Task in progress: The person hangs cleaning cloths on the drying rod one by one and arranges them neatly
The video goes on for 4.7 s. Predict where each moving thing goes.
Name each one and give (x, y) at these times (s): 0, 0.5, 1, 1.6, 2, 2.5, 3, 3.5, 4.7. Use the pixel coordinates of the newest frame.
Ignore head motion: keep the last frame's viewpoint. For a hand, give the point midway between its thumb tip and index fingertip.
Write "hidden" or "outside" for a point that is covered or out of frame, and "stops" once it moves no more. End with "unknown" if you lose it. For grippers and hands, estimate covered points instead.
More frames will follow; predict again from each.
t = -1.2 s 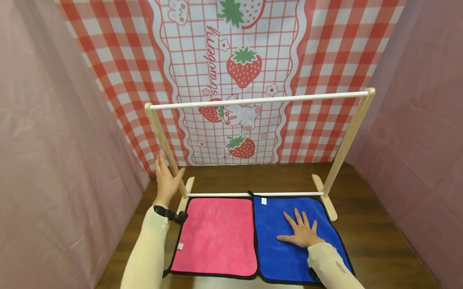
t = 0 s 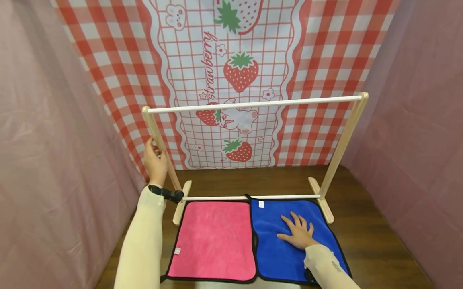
blue cleaning cloth: (294, 241) (296, 237) (296, 236) (296, 237) (296, 237) (297, 236) (299, 231) (301, 217) (309, 172)
right hand: (283, 224) (287, 221) (291, 220) (289, 219) (288, 219) (289, 218) (292, 212) (296, 201) (309, 160)

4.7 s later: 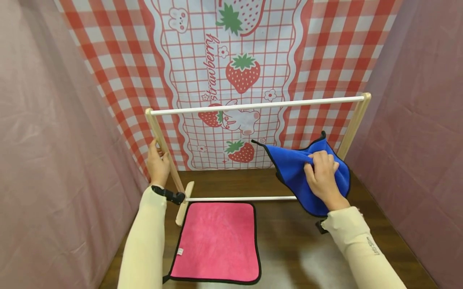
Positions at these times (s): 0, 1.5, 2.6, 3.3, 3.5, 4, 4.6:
blue cleaning cloth: (311, 173) (318, 108) (322, 111) (321, 117) stops
left hand: (167, 145) (168, 146) (168, 146) (171, 148) (184, 143) (251, 122) (286, 117)
right hand: (311, 160) (321, 88) (315, 90) (312, 92) (311, 93) stops

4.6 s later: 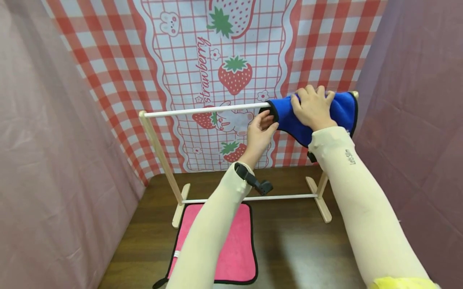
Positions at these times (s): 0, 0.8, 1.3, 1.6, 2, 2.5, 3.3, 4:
blue cleaning cloth: (310, 117) (309, 117) (309, 119) (312, 119) (315, 119) (315, 120) (308, 121) (300, 121)
left hand: (277, 117) (284, 118) (283, 116) (283, 115) (283, 115) (282, 115) (262, 112) (249, 115)
right hand: (298, 94) (298, 93) (303, 87) (326, 76) (358, 89) (356, 106) (355, 102) (355, 98)

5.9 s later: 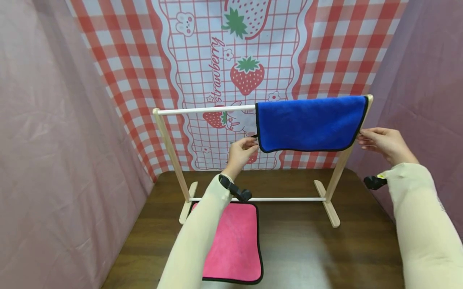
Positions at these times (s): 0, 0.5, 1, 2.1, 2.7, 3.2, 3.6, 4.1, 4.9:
left hand: (262, 143) (257, 163) (248, 181) (190, 190) (172, 158) (176, 151) stops
right hand: (361, 133) (349, 162) (335, 189) (275, 222) (244, 227) (229, 230) (228, 234) (227, 236) (236, 230)

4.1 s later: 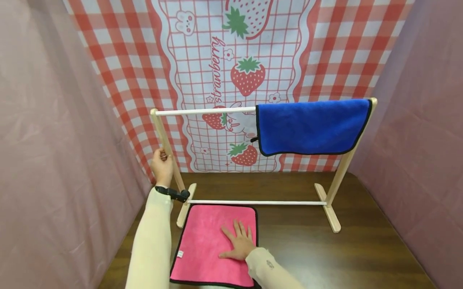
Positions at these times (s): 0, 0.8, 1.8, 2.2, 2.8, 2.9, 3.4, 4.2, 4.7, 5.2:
pink cleaning cloth: (218, 244) (221, 237) (224, 239) (226, 239) (232, 219) (234, 214) (237, 195) (232, 153) (224, 124) (216, 101)
right hand: (225, 240) (234, 233) (238, 230) (236, 229) (237, 207) (237, 202) (238, 183) (232, 143) (223, 112) (214, 86)

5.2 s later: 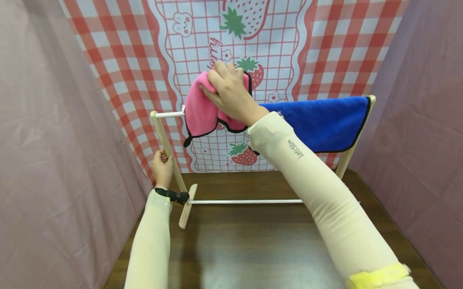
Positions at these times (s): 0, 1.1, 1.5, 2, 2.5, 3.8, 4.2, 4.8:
pink cleaning cloth: (215, 103) (217, 118) (219, 120) (220, 121) stops
left hand: (174, 153) (174, 154) (174, 154) (167, 130) (188, 115) (187, 120) stops
right hand: (213, 87) (223, 106) (225, 107) (224, 108) (225, 110) (244, 93) (268, 100) (262, 122)

